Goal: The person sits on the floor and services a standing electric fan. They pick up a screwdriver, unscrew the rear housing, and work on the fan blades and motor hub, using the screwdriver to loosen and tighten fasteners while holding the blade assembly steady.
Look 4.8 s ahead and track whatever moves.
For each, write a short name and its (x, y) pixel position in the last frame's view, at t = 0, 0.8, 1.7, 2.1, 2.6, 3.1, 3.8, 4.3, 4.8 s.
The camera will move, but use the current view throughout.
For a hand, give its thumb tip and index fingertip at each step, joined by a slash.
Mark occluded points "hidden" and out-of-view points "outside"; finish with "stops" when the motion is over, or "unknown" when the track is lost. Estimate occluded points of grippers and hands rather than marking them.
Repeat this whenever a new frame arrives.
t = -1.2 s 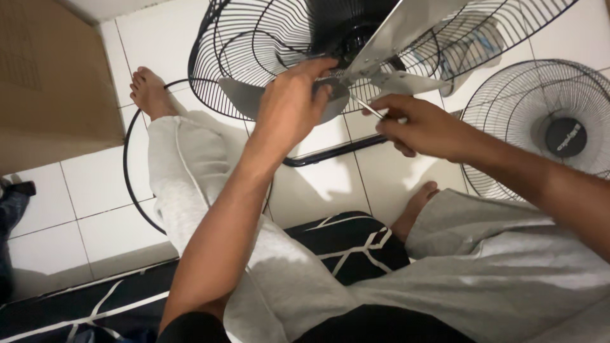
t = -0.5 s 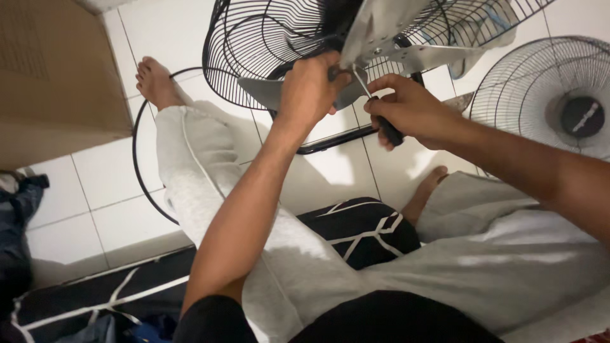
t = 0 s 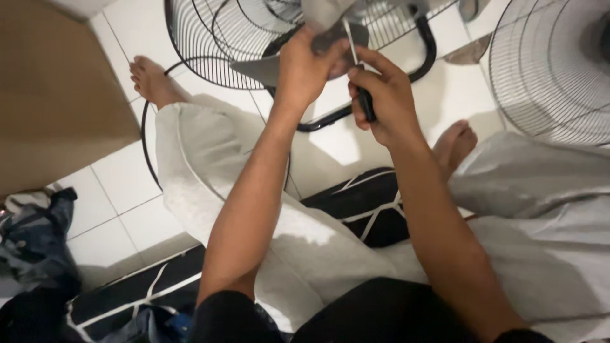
metal fan blade assembly: (334, 24) (327, 27) (358, 8) stops
left hand: (344, 41)/(337, 37) (349, 48)/(347, 59) (356, 44)/(352, 43) (356, 40)/(350, 38) (352, 42)/(351, 40) (349, 42)/(349, 39) (352, 41)/(351, 37) (348, 48)/(350, 42) (350, 46)/(345, 41)
right hand: (353, 75)/(349, 52) (355, 85)/(358, 48) (360, 76)/(356, 49) (361, 74)/(357, 42) (356, 79)/(358, 40) (358, 74)/(352, 44) (356, 78)/(355, 43) stops

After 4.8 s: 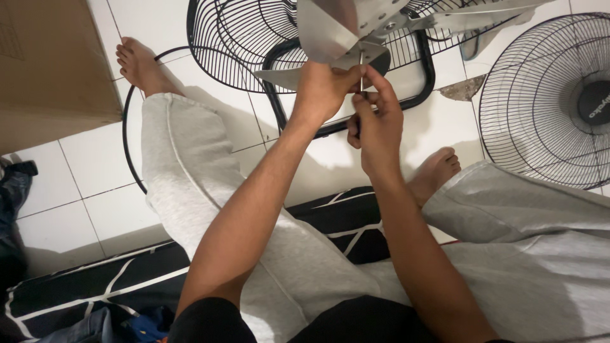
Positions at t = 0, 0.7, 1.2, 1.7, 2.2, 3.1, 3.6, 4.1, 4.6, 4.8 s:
black screwdriver handle: (360, 116) (360, 115) (360, 108) (356, 121) (352, 113) (468, 75) (428, 131) (440, 116) (454, 98) (443, 92)
metal screwdriver shaft: (361, 71) (353, 74) (353, 72) (350, 78) (349, 79) (476, 30) (396, 127) (353, 98) (367, 98) (374, 109)
metal fan blade assembly: (374, 29) (375, 29) (374, 29) (373, 30) (372, 30) (376, 30) (310, 83) stops
left hand: (360, 67)/(356, 61) (342, 61)/(335, 65) (345, 64)/(348, 66) (343, 63)/(343, 69) (348, 64)/(346, 67) (363, 53)/(347, 25) (378, 127)/(386, 119) (370, 119)/(366, 110) (361, 119)/(368, 104) (363, 118)/(374, 101)
right hand: (359, 100)/(365, 70) (361, 97)/(355, 73) (352, 100)/(354, 68) (351, 100)/(347, 75) (347, 104)/(351, 75) (458, 73)/(463, 38) (408, 144)/(406, 123) (425, 126)/(426, 102) (432, 105)/(434, 92) (433, 103)/(433, 83)

